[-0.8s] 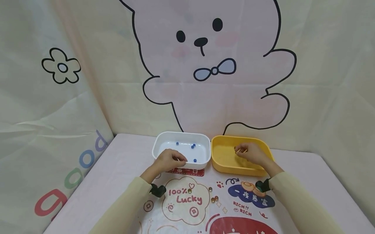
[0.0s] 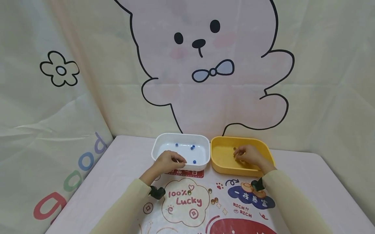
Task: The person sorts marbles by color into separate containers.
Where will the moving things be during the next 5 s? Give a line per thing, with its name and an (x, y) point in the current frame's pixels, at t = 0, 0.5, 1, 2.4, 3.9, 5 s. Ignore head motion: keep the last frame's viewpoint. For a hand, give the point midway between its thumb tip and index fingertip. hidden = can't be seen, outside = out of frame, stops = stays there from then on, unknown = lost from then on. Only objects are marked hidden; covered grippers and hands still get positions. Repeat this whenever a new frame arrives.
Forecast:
amber glass marble: (236, 157) (234, 156) (226, 150) stops
right hand: (238, 158) (238, 158) (239, 158) (239, 162) (220, 198) (218, 202)

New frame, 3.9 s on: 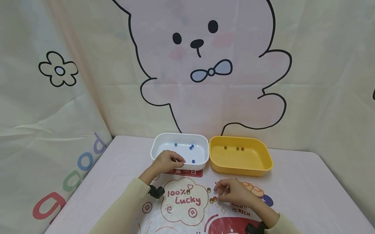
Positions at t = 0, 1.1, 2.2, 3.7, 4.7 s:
amber glass marble: (215, 199) (214, 198) (219, 187) (227, 162) (227, 149)
right hand: (218, 197) (216, 201) (223, 190) (232, 163) (232, 149)

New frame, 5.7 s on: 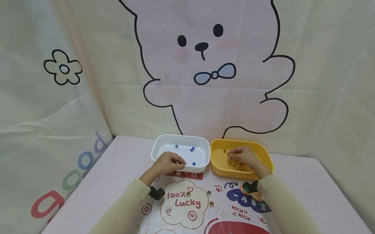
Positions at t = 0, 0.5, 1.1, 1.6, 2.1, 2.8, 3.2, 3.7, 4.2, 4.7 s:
right hand: (232, 156) (231, 161) (231, 162) (234, 159) (234, 158) (222, 167) (214, 179) (211, 192) stops

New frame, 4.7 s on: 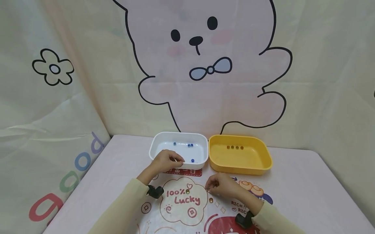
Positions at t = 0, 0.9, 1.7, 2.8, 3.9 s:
amber glass marble: (208, 190) (213, 183) (221, 171) (228, 156) (228, 157)
right hand: (210, 191) (215, 185) (224, 172) (232, 156) (231, 156)

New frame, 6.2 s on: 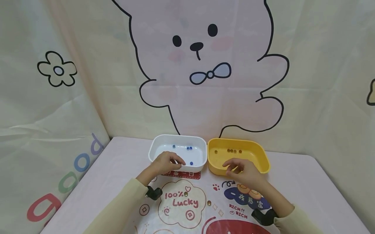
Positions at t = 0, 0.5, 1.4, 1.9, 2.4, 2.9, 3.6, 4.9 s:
amber glass marble: (209, 203) (209, 203) (209, 203) (209, 201) (208, 202) (209, 202) (212, 194) (230, 156)
right hand: (228, 172) (217, 188) (209, 204) (210, 205) (210, 206) (211, 205) (213, 196) (232, 157)

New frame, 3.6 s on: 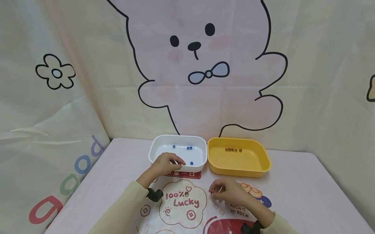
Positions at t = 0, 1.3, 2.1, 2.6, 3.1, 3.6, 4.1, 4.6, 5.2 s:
amber glass marble: (212, 194) (229, 156) (229, 153) (227, 156) (225, 158) (225, 158) (226, 155) stops
right hand: (213, 196) (232, 157) (233, 154) (231, 156) (229, 159) (229, 159) (232, 158) (233, 156) (221, 165)

